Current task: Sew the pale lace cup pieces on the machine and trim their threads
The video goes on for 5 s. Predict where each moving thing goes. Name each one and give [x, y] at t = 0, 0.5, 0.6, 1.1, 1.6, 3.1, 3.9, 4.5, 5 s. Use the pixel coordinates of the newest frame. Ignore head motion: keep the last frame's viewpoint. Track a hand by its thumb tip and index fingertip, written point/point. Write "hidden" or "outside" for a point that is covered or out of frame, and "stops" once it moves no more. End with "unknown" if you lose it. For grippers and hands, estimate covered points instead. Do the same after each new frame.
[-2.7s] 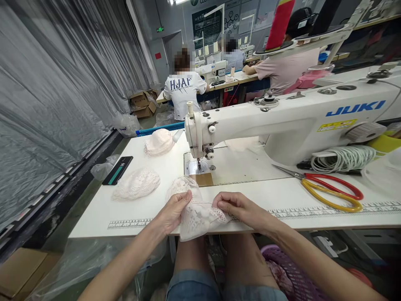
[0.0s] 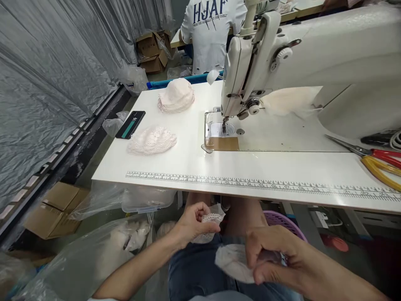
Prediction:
pale lace cup piece with mesh lining: [239, 263] [222, 233] [220, 238] [218, 230] [221, 232] [214, 235] [211, 232] [211, 235] [206, 237]
pale lace cup piece with mesh lining: [209, 223] [216, 213] [213, 213] hidden hidden hidden hidden hidden hidden
left hand: [225, 228]/[207, 217] [219, 223]/[216, 222] [220, 221]/[217, 221] [210, 199]/[217, 218] [226, 225]/[224, 222] [211, 232]/[212, 235] [207, 238]/[206, 235] [211, 239]/[206, 242] [209, 246]/[204, 245]
right hand: [246, 262]/[251, 266] [220, 227]/[225, 233] [217, 230]/[224, 238] [217, 218]/[221, 224] [216, 217]/[222, 225] [221, 247]/[216, 232] [216, 234]/[219, 237] [215, 235]/[218, 240] [212, 239]/[216, 243]

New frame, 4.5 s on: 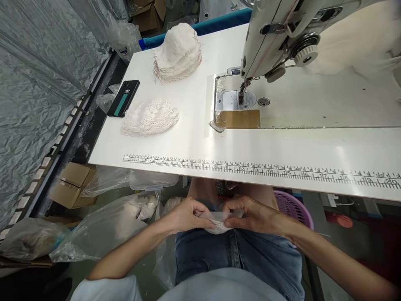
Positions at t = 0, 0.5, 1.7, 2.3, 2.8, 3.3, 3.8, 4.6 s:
pale lace cup piece with mesh lining: [218, 222] [213, 224] [217, 232] [218, 229] [219, 231] [220, 229] [218, 226] [225, 230]
left hand: [219, 227]/[212, 228] [217, 235]/[210, 231] [214, 238]/[214, 233] [213, 237]/[212, 233] [215, 239]/[212, 235] [210, 235]/[207, 231] [205, 230]/[201, 227] [203, 234]/[201, 231]
right hand: [223, 225]/[225, 227] [219, 227]/[223, 230] [233, 237]/[232, 233] [234, 235]/[234, 233] [234, 242]/[230, 239] [242, 234]/[239, 234] [245, 234]/[236, 225] [248, 213]/[235, 224]

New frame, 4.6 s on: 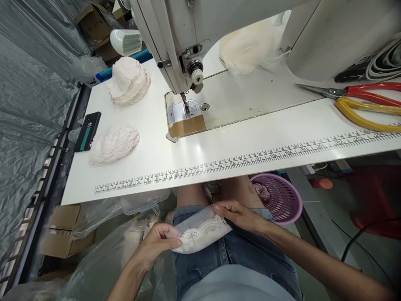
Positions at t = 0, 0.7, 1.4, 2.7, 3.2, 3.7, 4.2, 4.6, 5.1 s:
pale lace cup piece with mesh lining: [200, 231] [198, 230] [198, 232] [192, 234] [196, 238] [202, 236] [200, 237] [204, 226] [284, 96]
pale lace cup piece with mesh lining: [199, 233] [196, 232] [196, 234] [189, 237] [191, 241] [192, 240] [192, 240] [180, 239] [181, 194]
left hand: [182, 241]/[182, 239] [180, 241]/[180, 237] [180, 241]/[180, 238] [173, 246]/[173, 242] [174, 251]/[176, 247] [177, 251]/[180, 243] [184, 249]/[188, 241] [184, 228]/[183, 227] [181, 172]/[189, 169]
right hand: [214, 209]/[211, 222] [218, 202]/[208, 220] [215, 224]/[205, 214] [208, 217]/[198, 213] [213, 223]/[199, 218] [213, 219]/[204, 220] [202, 238]/[195, 222] [207, 212]/[208, 218] [249, 129]/[241, 102]

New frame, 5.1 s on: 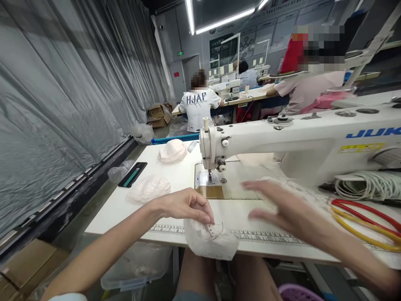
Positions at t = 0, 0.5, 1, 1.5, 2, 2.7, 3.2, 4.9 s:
pale lace cup piece with mesh lining: [211, 239] [212, 201] [210, 213] [215, 212] [215, 214] [213, 214] [215, 214] [210, 186]
left hand: [215, 221]/[217, 223] [203, 210]/[207, 216] [203, 226]/[210, 230] [203, 227]/[208, 232] [206, 226]/[207, 230] [203, 225]/[204, 229] [204, 224]/[204, 228] [212, 203]/[212, 192]
right hand: [255, 207]/[249, 188] [232, 216]/[237, 222] [221, 216]/[220, 224] [236, 199]/[230, 209] [224, 253]/[211, 241] unknown

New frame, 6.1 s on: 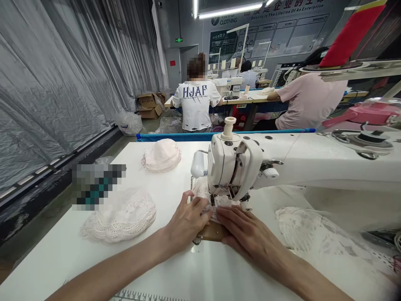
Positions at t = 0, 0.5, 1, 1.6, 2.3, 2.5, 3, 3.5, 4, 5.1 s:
pale lace cup piece with mesh lining: [210, 201] [212, 204] [209, 200] [200, 194] outside hidden outside outside outside hidden
left hand: [208, 215]/[212, 211] [202, 213]/[203, 222] [197, 208]/[198, 216] [188, 195]/[187, 205] unknown

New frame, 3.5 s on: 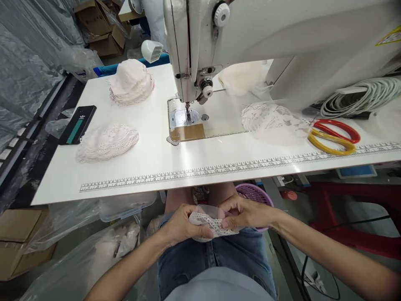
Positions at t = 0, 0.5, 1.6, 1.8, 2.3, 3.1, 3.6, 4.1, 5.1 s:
pale lace cup piece with mesh lining: [273, 123] [273, 123] [273, 123] [273, 123] [256, 118] [216, 254] [203, 221] [203, 221] [197, 228]
pale lace cup piece with mesh lining: [212, 223] [206, 231] hidden hidden hidden [197, 218] hidden hidden hidden
left hand: [215, 239]/[206, 228] [200, 230]/[202, 224] unknown
right hand: [222, 228]/[226, 232] [227, 241]/[223, 238] unknown

